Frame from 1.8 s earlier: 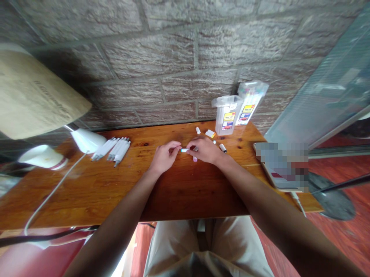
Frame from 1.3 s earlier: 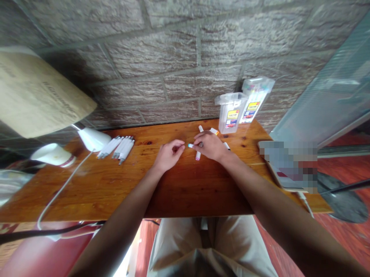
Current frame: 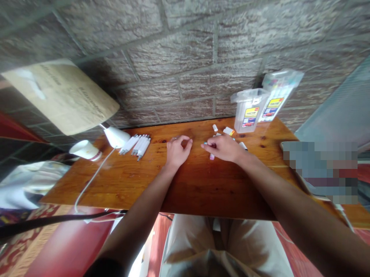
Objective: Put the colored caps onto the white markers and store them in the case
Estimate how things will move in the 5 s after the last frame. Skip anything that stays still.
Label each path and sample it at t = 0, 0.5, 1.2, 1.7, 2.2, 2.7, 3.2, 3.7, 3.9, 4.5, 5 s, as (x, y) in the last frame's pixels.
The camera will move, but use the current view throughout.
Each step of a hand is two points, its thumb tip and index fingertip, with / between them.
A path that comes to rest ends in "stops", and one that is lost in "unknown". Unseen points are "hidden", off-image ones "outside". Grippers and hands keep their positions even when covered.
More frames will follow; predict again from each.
white dual-tip marker: (144, 148) (142, 149) (177, 141) (178, 144) (185, 154) (189, 155) (200, 153) (203, 151) (205, 148) stops
left hand: (190, 140)/(190, 140) (169, 141)/(159, 138) (177, 143)/(182, 136) (182, 143)/(181, 143) (192, 150)/(190, 151) (193, 150)/(191, 155) (199, 147)/(203, 148) (200, 147)/(206, 149) (202, 150)/(207, 151) (206, 154)/(206, 157) (205, 159)/(201, 160)
right hand: (202, 145)/(213, 153) (204, 143)/(216, 150) (202, 145)/(214, 153) (201, 146)/(211, 154) (201, 145)/(211, 153) (199, 144)/(209, 152) (198, 137)/(203, 147) (196, 141)/(200, 148) (198, 139)/(202, 146) (192, 144)/(198, 153) (194, 153)/(194, 157)

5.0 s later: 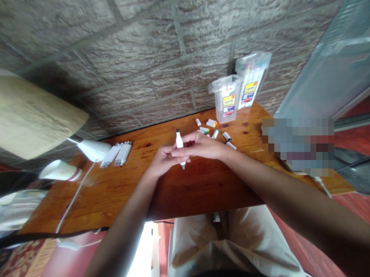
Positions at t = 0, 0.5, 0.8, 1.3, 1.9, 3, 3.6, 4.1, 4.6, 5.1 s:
white dual-tip marker: (180, 148) (180, 152) (180, 152) (212, 125) (211, 141) (202, 140) (206, 119) (202, 124) (213, 114) (199, 129)
white cap with green end: (216, 134) (216, 134) (216, 134) hidden hidden (184, 140) (182, 145) (181, 144) (181, 143) (182, 146)
left hand: (189, 159)/(186, 160) (187, 162)/(188, 163) (186, 157)/(190, 160) (183, 144)/(185, 150) (182, 142)/(182, 149) (187, 148)/(182, 140) (186, 147)/(183, 153) (187, 147)/(183, 151) (186, 146)/(184, 147) (188, 149)/(186, 147)
right hand: (174, 156)/(176, 159) (173, 156)/(177, 161) (172, 152)/(180, 160) (192, 114)/(205, 124) (196, 143)/(202, 140) (180, 134)/(194, 143) (196, 102)/(191, 123) (185, 117)/(188, 132) (197, 104)/(197, 120) (182, 124)/(189, 138)

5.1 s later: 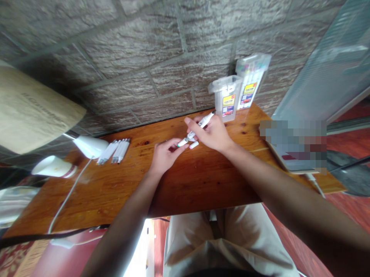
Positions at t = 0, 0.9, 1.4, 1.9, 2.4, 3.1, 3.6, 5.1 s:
white dual-tip marker: (199, 126) (204, 127) (209, 120) (205, 117) (193, 130) (186, 138) (184, 139) (188, 142)
white cap with green end: (182, 143) (180, 140) (182, 142) (182, 141) (184, 144) (189, 153) (189, 152) (192, 157)
left hand: (188, 146)/(185, 145) (185, 143)/(184, 137) (186, 144)/(185, 140) (187, 145)/(185, 144) (190, 148)/(189, 149) (195, 157)/(184, 162) (195, 156)/(185, 162) (194, 154)/(190, 162)
right hand: (183, 120)/(189, 135) (191, 117)/(190, 126) (195, 107)/(196, 121) (195, 102)/(195, 120) (179, 130)/(185, 134) (182, 147)/(182, 146) (175, 148)/(188, 149) (176, 144)/(191, 153)

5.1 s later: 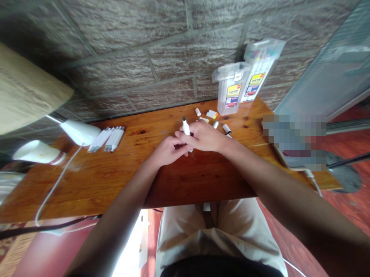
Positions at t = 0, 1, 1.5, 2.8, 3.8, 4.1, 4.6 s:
white dual-tip marker: (187, 133) (187, 129) (169, 119) (175, 125) (175, 125) (176, 128) (178, 129)
white cap with green end: (191, 149) (186, 146) (176, 137) hidden hidden hidden hidden
white cap with green end: (201, 123) (201, 123) (201, 123) (202, 105) stops
left hand: (193, 147)/(188, 155) (188, 144)/(183, 151) (177, 128)/(175, 137) (177, 128)/(175, 135) (177, 128)/(178, 128) (179, 129)/(179, 133) (180, 130)/(179, 134)
right hand: (175, 135)/(190, 145) (179, 144)/(183, 142) (204, 117)/(200, 117) (206, 98)/(201, 107) (205, 96)/(203, 103) (206, 95)/(204, 100) (205, 96)/(201, 101)

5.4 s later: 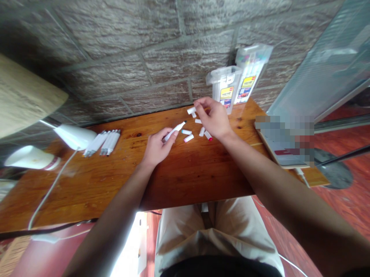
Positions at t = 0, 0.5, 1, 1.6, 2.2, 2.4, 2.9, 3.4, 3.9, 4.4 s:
white cap with green end: (192, 110) (192, 113) (191, 114) (192, 112) (190, 116) (189, 116) (189, 116) (190, 118) (182, 126) (183, 129)
right hand: (194, 102)/(193, 106) (195, 104)/(193, 108) (193, 107)/(191, 110) (194, 102)/(193, 107) (193, 109)/(190, 111) (193, 109)/(189, 112) (194, 109)/(190, 112) (194, 111)/(189, 113) (183, 121)/(182, 125) (180, 124)/(184, 131)

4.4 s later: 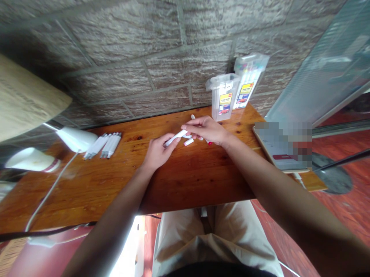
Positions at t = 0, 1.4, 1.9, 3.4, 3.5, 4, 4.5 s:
white dual-tip marker: (175, 138) (188, 123) (196, 128) (194, 129) (194, 127) (194, 136) (193, 135)
white cap with green end: hidden (194, 109) (202, 115) (202, 111) (202, 109) (198, 113) (197, 111)
white cap with green end: (183, 132) (181, 136) (188, 142) (188, 147) (186, 147) (190, 157) (190, 157)
left hand: (180, 139)/(178, 141) (183, 141)/(179, 145) (189, 146)/(183, 151) (186, 144)/(185, 150) (186, 144)/(184, 149) (184, 142)/(183, 152) (183, 141)/(184, 153)
right hand: (180, 127)/(184, 134) (180, 117)/(181, 121) (207, 96)/(189, 116) (192, 97)/(188, 114) (192, 100)/(190, 117) (189, 105)/(188, 124) (187, 108)/(186, 125)

